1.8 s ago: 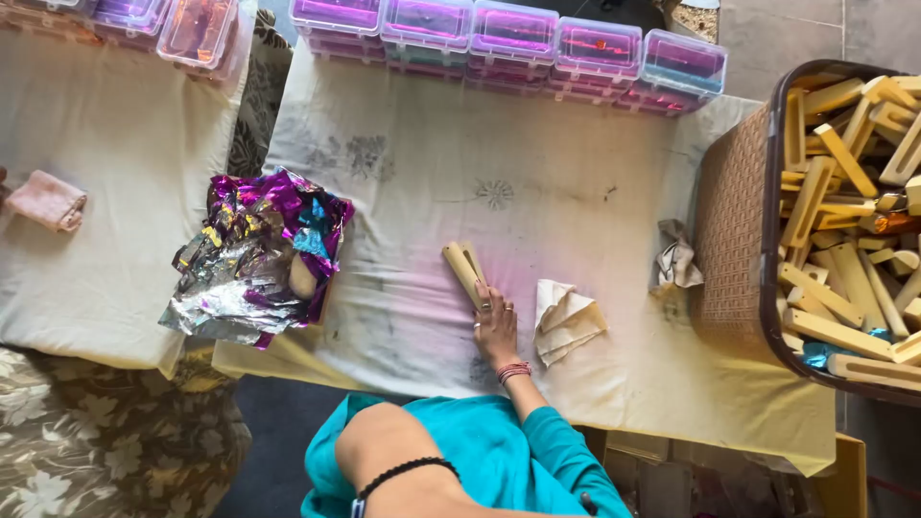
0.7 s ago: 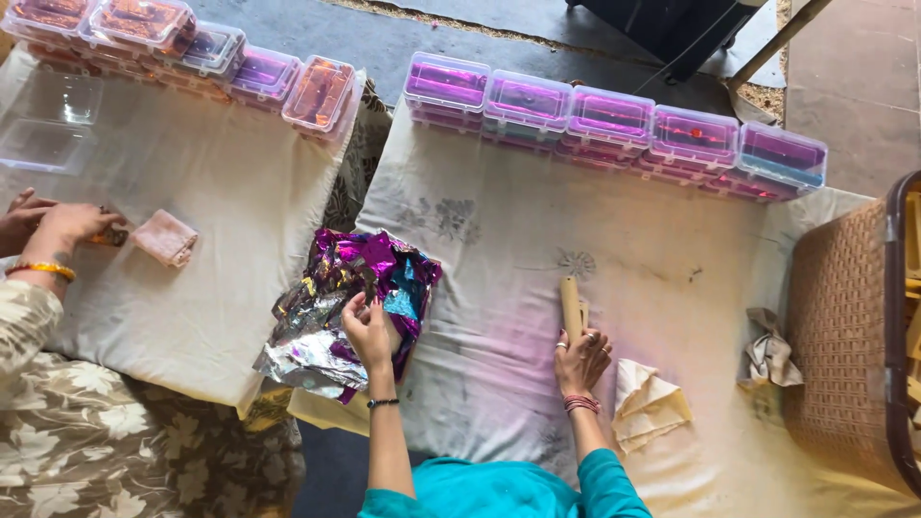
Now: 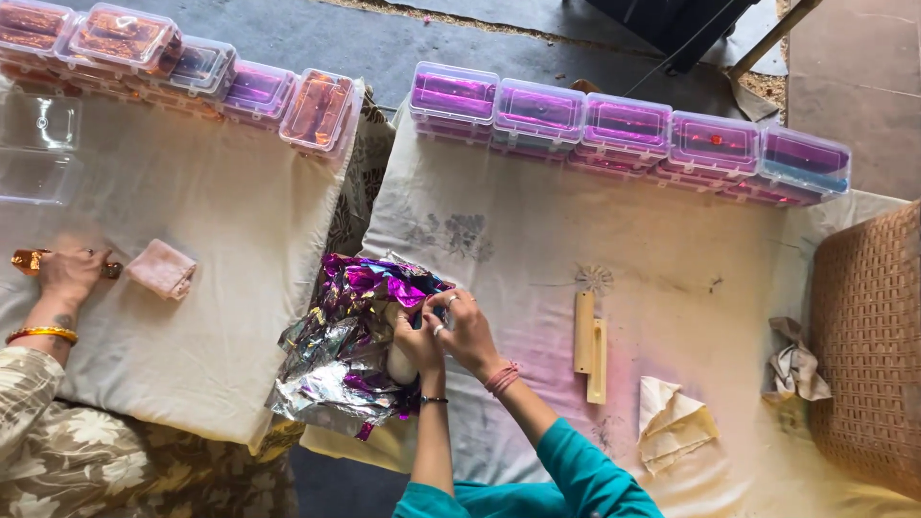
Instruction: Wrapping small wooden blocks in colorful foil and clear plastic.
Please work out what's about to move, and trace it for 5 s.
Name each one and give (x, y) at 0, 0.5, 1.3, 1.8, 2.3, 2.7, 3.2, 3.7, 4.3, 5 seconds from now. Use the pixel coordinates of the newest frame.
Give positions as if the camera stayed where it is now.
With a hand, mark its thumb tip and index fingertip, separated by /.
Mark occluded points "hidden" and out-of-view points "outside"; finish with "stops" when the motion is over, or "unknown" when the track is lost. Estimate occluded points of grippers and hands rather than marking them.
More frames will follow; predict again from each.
purple and silver foil sheet: (413, 296) (401, 294) (408, 301) (438, 318) (560, 381) (585, 404) (558, 405) (539, 380) (546, 399) (541, 391)
left hand: (427, 301)/(420, 298) (427, 306)/(414, 300) (429, 318)/(399, 305) (454, 341)/(423, 315) (526, 374)/(521, 333) (556, 367)/(559, 364) (528, 360)/(529, 355) (505, 336)/(491, 323) (533, 363)/(531, 334) (526, 349)/(514, 351)
right hand: (432, 319)/(433, 307) (422, 302)/(418, 297) (440, 311)/(440, 308) (486, 300)/(484, 297) (638, 341)/(639, 336) (641, 380)/(635, 372) (599, 421)/(599, 412) (582, 401)/(591, 394) (577, 404)/(585, 400) (570, 409)/(577, 370)

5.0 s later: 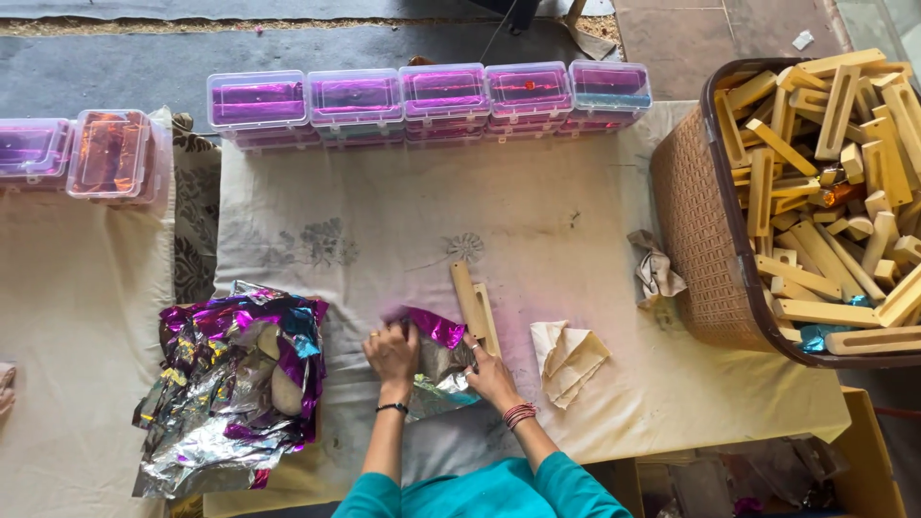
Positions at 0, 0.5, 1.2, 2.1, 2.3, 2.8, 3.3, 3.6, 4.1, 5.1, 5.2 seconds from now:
rounded wooden block with small hole: (466, 298) (466, 298) (463, 289) (515, 301) (497, 320) (508, 303) (503, 301) (506, 291) (474, 344) (458, 333) (456, 335)
slotted wooden block: (488, 319) (488, 319) (488, 319) (498, 300) (500, 296) (494, 295) hidden hidden hidden hidden hidden
purple and silver foil sheet: (437, 360) (451, 365) (445, 365) (446, 367) (445, 368) (446, 367) (446, 364) (460, 336) (459, 326) stops
left hand: (413, 324)/(402, 330) (438, 345)/(432, 323) (451, 364)/(446, 341) (458, 368)/(457, 347) (458, 368)/(457, 348) (459, 366)/(457, 348) (458, 364)/(456, 344) (466, 334)/(461, 303) (468, 310)/(470, 287) (440, 355)/(439, 329) (439, 356)/(438, 330)
right hand: (468, 368)/(466, 329) (475, 369)/(474, 347) (461, 313)/(465, 291) (504, 320)/(525, 306) (503, 329)/(513, 309) (503, 311)/(517, 294) (496, 310)/(513, 297) (503, 306)/(514, 288) (479, 353)/(464, 340) (465, 342)/(453, 327) (465, 343)/(454, 327)

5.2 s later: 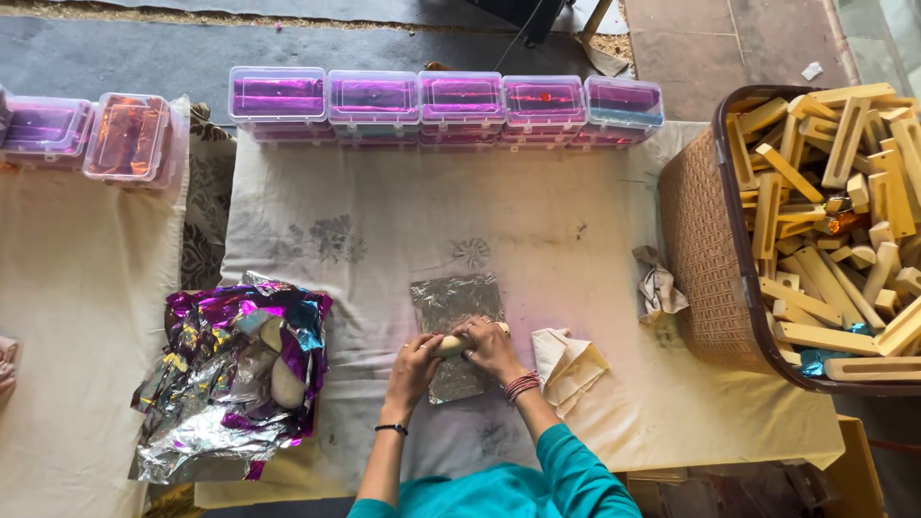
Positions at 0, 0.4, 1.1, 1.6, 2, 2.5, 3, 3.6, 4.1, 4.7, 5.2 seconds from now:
left hand: (442, 359)/(441, 334) (440, 361)/(440, 336) (449, 394)/(453, 385) (448, 341)/(445, 336) (442, 337)/(441, 332) (431, 333)/(420, 320) (461, 362)/(467, 339) (464, 366)/(468, 342) (448, 369)/(440, 346) (460, 377)/(458, 350) (460, 366)/(455, 343)
right hand: (468, 348)/(458, 332) (484, 351)/(474, 329) (485, 354)/(477, 333) (491, 345)/(481, 327) (493, 342)/(487, 326) (498, 328)/(497, 317) (502, 328)/(501, 315) (491, 363)/(482, 344) (487, 352)/(477, 336) (485, 364)/(475, 347) (483, 358)/(480, 345)

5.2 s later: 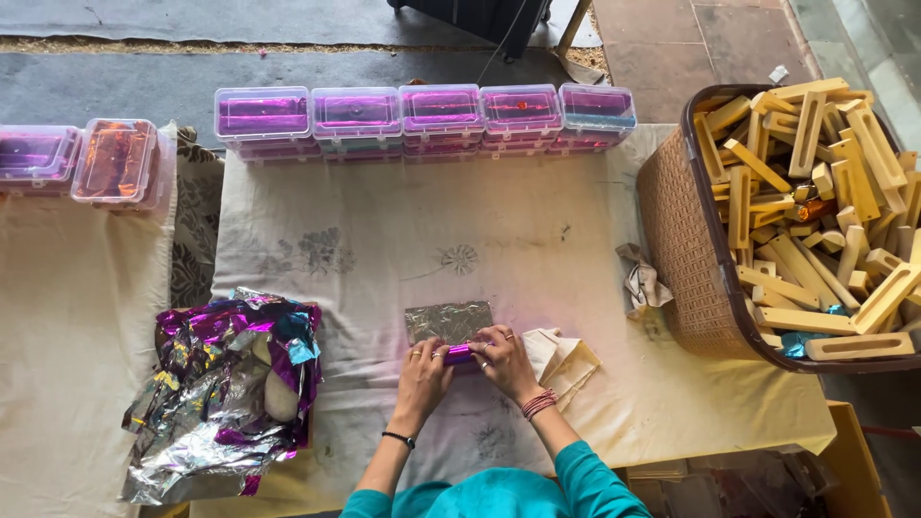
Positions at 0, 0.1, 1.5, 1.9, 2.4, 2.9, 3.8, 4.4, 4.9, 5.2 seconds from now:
purple and silver foil sheet: (453, 340) (454, 339) (450, 328) (449, 328) (448, 335) (455, 343) (463, 336) (363, 310) (347, 313) (347, 313)
left hand: (452, 367)/(446, 345) (449, 369)/(444, 342) (435, 342)/(438, 330) (438, 344)/(439, 324) (438, 347)/(441, 331) (443, 353)/(447, 334) (442, 356)/(438, 336) (361, 332)/(348, 323) (344, 335)/(338, 335) (345, 337)/(340, 339)
right hand: (474, 359)/(471, 345) (476, 360)/(471, 342) (473, 331)/(472, 321) (470, 322)/(461, 301) (473, 342)/(464, 331) (478, 347)/(469, 337) (485, 359)/(488, 329) (493, 374)/(508, 345) stops

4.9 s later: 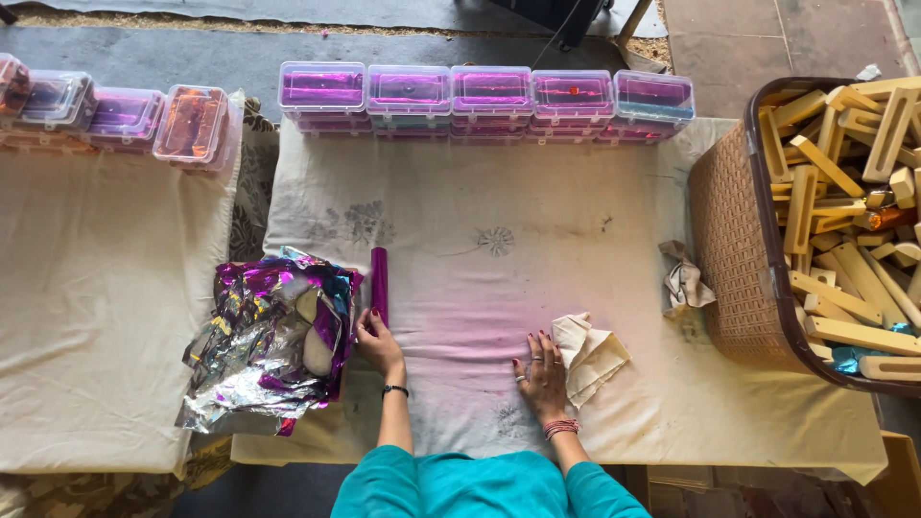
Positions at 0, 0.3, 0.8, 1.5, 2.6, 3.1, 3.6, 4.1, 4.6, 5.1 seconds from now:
purple and silver foil sheet: (378, 289) (378, 289) (398, 295) (399, 297) (423, 314) (429, 315) (426, 323) stops
left hand: (374, 309)/(368, 309) (375, 311)/(370, 313) (395, 315)/(383, 310) (397, 323)/(372, 314) (409, 327)/(395, 311) (414, 310)/(412, 310) (416, 311)/(414, 310) (408, 308)/(407, 305) (418, 333)/(414, 313) (416, 334)/(406, 305)
right hand: (514, 359)/(531, 333) (515, 359)/(532, 333) (516, 359)/(531, 333) (517, 359)/(534, 334) (444, 308)/(426, 297) (447, 319)/(431, 304) (443, 334)/(431, 316) (437, 319)/(434, 310) (438, 315)/(433, 305) (444, 325)/(435, 303)

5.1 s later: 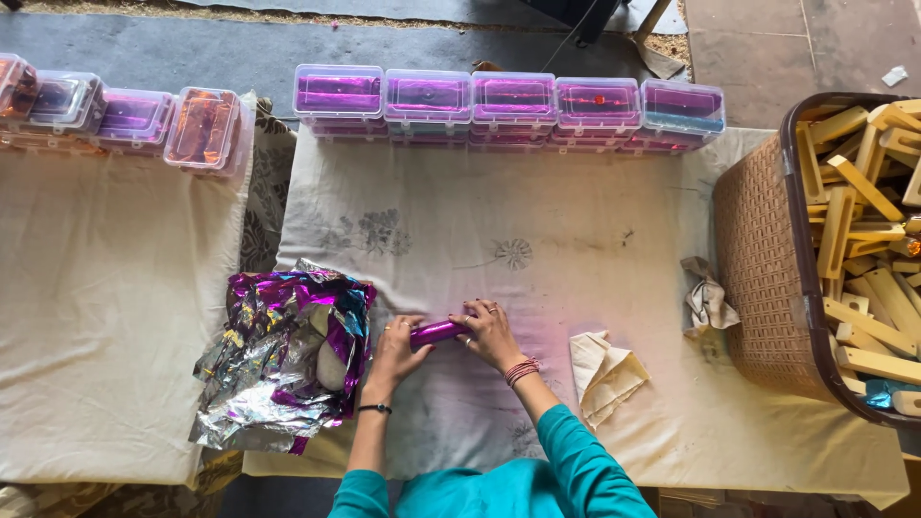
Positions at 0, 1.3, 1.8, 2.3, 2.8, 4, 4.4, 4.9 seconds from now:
purple and silver foil sheet: (437, 332) (435, 308) (478, 336) (470, 363) (449, 334) (384, 296) (390, 306) (390, 306)
left hand: (432, 347)/(422, 317) (431, 332)/(420, 332) (479, 360)/(467, 351) (456, 336)/(471, 342) (449, 336)/(438, 321) (395, 313)/(379, 292) (436, 351)/(415, 325) (540, 399)/(549, 383)
right hand: (460, 338)/(452, 316) (467, 347)/(474, 321) (482, 325)/(469, 316) (480, 347)/(458, 350) (448, 360)/(455, 336) (471, 372)/(468, 360) (471, 371)/(468, 359) (676, 314)/(675, 301)

